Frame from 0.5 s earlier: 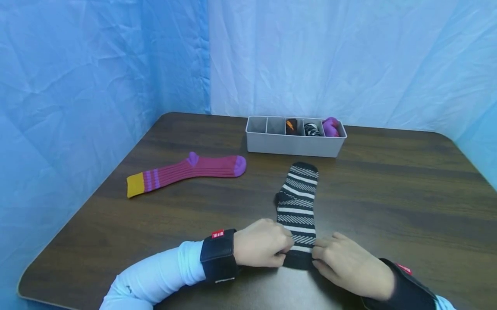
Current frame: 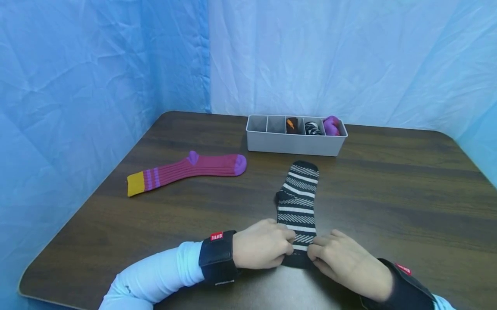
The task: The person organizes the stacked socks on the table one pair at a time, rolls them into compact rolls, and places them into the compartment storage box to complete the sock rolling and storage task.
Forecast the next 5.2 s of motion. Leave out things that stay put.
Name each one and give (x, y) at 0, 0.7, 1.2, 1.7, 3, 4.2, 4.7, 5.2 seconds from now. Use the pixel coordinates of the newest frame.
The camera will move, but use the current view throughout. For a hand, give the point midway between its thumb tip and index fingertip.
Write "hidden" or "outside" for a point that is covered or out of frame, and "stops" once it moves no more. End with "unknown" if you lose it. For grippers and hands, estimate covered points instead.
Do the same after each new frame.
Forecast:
right hand: (312, 262) (311, 268) (308, 260) (310, 265) (306, 254) (309, 252) (306, 260) (308, 253)

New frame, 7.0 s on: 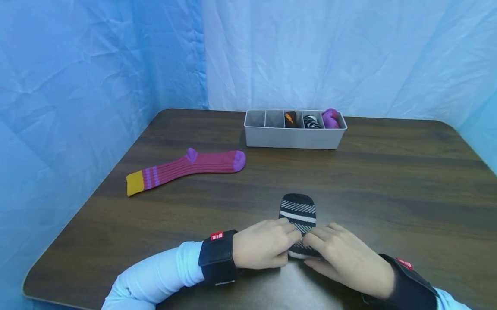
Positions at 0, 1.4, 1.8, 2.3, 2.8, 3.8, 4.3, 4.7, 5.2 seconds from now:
black and white striped socks: (299, 224) (298, 226) (298, 234) (300, 234) (299, 233) (293, 248) (301, 251) stops
right hand: (304, 253) (308, 243) (307, 251) (308, 246) (309, 241) (304, 251) (306, 249) (299, 256) (302, 251)

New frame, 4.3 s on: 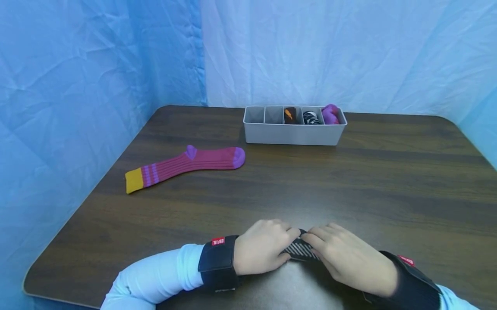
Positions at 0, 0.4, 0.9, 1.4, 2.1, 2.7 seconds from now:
black and white striped socks: (301, 247) (298, 248) (297, 247) (301, 242) (290, 223) (294, 225)
left hand: (289, 245) (290, 244) (293, 240) (288, 236) (288, 225) (288, 226)
right hand: (306, 245) (299, 252) (302, 247) (301, 237) (295, 232) (296, 229)

